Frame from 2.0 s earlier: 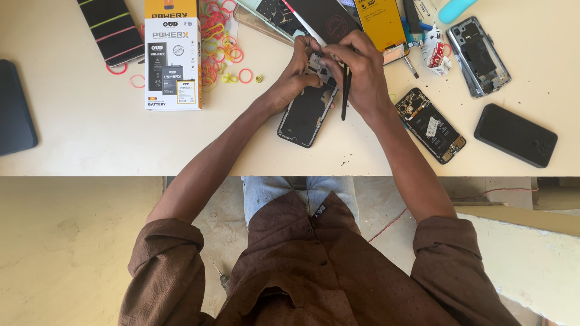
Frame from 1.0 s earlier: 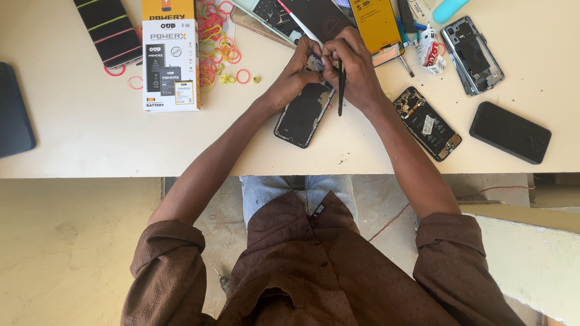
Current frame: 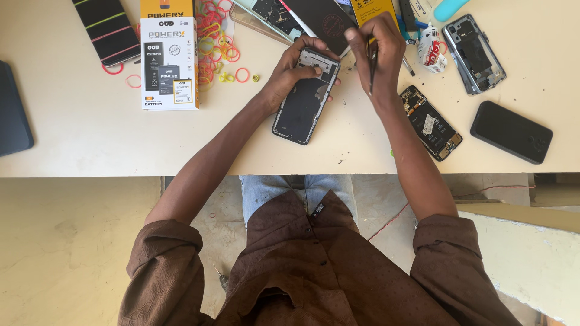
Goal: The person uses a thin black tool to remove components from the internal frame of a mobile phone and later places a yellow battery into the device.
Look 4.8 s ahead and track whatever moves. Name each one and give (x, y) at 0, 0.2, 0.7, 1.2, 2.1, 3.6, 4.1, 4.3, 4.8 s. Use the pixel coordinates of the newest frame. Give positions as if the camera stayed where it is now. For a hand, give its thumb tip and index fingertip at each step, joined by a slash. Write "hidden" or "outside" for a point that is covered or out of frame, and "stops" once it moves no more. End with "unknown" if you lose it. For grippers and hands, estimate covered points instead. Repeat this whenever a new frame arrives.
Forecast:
black phone internal frame: (305, 96) (307, 95) (315, 84) (323, 78) stops
thin black tweezers: (372, 67) (387, 61) (360, 64) (344, 77) (341, 78) (332, 82) (344, 77) (342, 80) (329, 86)
left hand: (317, 73)/(324, 48) (319, 70)/(329, 49) (319, 55)/(320, 29) (321, 64)/(312, 38) (316, 81)/(328, 37) (312, 48)/(324, 29) stops
right hand: (355, 28)/(357, 37) (387, 37)/(370, 31) (333, 54)/(336, 48) (321, 67)/(324, 60) (315, 69)/(322, 66) (317, 67)/(320, 60) (321, 62)/(329, 67) (321, 60)/(328, 65) (318, 64)/(318, 57)

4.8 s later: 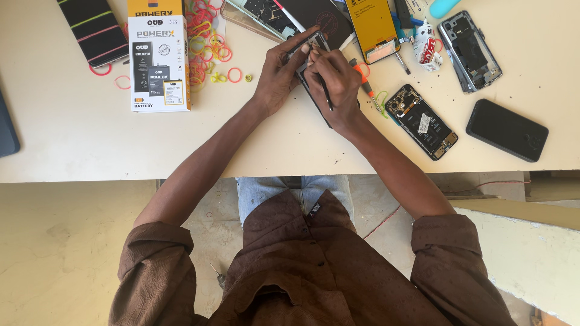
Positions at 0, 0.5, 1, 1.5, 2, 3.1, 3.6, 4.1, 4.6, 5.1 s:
thin black tweezers: (324, 85) (337, 75) (328, 82) (330, 80) (338, 73) (318, 89) (339, 76) (339, 77) (329, 81) (326, 87)
right hand: (312, 63)/(313, 56) (316, 61)/(322, 64) (313, 61)/(316, 62) (314, 58)/(318, 61) (318, 58)/(323, 60) (309, 63)/(310, 55) (316, 64)/(322, 63) (314, 61)/(321, 63) (314, 62)/(318, 55) (308, 68)/(314, 68)

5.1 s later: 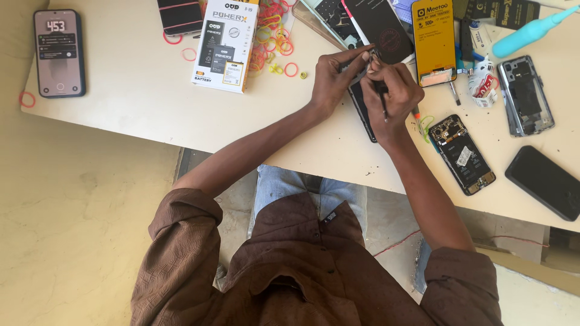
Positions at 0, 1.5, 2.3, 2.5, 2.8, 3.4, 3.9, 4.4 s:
black phone internal frame: (370, 96) (373, 95) (371, 96) (372, 96) (372, 96) (377, 91) (380, 90) (390, 88)
thin black tweezers: (381, 95) (390, 90) (388, 87) (389, 87) (389, 88) (376, 91) (374, 92) (402, 95)
left hand: (367, 56)/(374, 46) (364, 60)/(371, 50) (367, 57)/(373, 50) (367, 59)/(375, 52) (367, 63)/(372, 51) (365, 59)/(370, 51) (367, 58)/(371, 51) (370, 65)/(385, 51)
right hand: (368, 74)/(373, 75) (376, 67)/(382, 68) (373, 70)/(378, 71) (372, 71)/(379, 72) (372, 68)/(378, 70) (366, 72)/(371, 74) (369, 71)/(372, 71) (386, 72)/(392, 76)

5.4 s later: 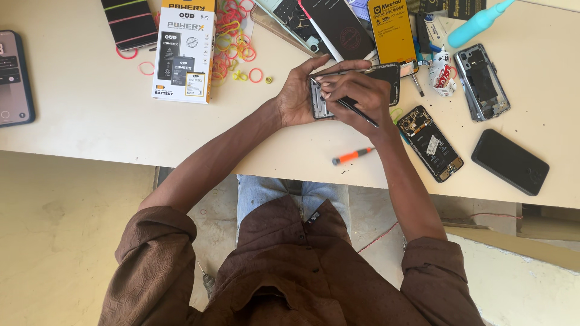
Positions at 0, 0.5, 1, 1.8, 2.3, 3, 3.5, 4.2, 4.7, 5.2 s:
black phone internal frame: (353, 91) (340, 81) (335, 64) (329, 54) (341, 71) (343, 74) (343, 72) (341, 67) (338, 66) (334, 63)
thin black tweezers: (347, 103) (361, 87) (387, 79) (382, 79) (350, 92) (340, 94) (332, 99) (316, 114) (310, 120) (305, 122)
left hand: (326, 57)/(365, 67) (312, 47)/(343, 57) (300, 40)/(337, 38) (286, 30)/(332, 21) (300, 36)/(348, 43) (309, 38)/(354, 45) (313, 55)/(344, 48) (310, 52)/(340, 42) (309, 49)/(339, 41) (306, 49)/(333, 40)
right hand: (325, 95)/(331, 98) (344, 65)/(353, 71) (364, 63)/(366, 60) (372, 61)/(367, 53) (317, 84)/(322, 82) (314, 84)/(321, 83) (310, 87)/(315, 86) (299, 89)/(305, 95) stops

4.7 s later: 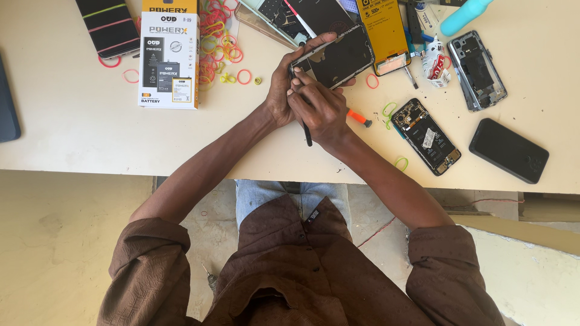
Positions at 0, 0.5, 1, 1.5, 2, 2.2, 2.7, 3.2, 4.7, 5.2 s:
thin black tweezers: (304, 120) (300, 122) (301, 122) (336, 92) (329, 98) (329, 96) (328, 98) (307, 118) (322, 105) (322, 103)
right hand: (292, 87)/(296, 95) (292, 87)/(295, 96) (293, 88)/(298, 96) (313, 73)/(317, 69) (305, 85)/(309, 79) (304, 85)/(309, 81) (305, 80)/(310, 81) (292, 84)/(298, 94) (296, 82)/(303, 87) (299, 78)/(305, 83)

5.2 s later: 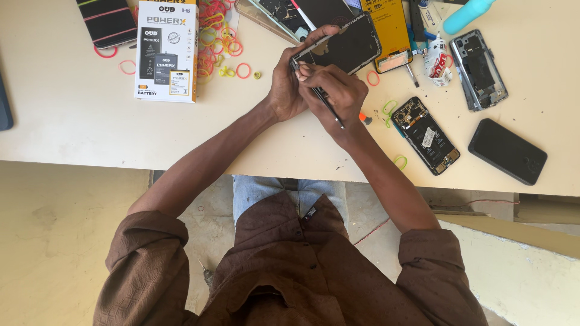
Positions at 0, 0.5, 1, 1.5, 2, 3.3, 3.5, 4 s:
black phone internal frame: (336, 54) (333, 48) (338, 51) (335, 50) (338, 52) (344, 71) stops
thin black tweezers: (324, 101) (309, 113) (327, 105) (314, 111) (333, 105) stops
left hand: (309, 34)/(337, 21) (299, 41)/(330, 24) (303, 41)/(335, 27) (302, 43)/(333, 27) (305, 42)/(335, 33) (301, 48)/(345, 63) stops
right hand: (301, 76)/(307, 81) (295, 77)/(301, 83) (301, 80)/(308, 81) (298, 77)/(305, 84) (315, 72)/(317, 72) (318, 66)/(320, 62) stops

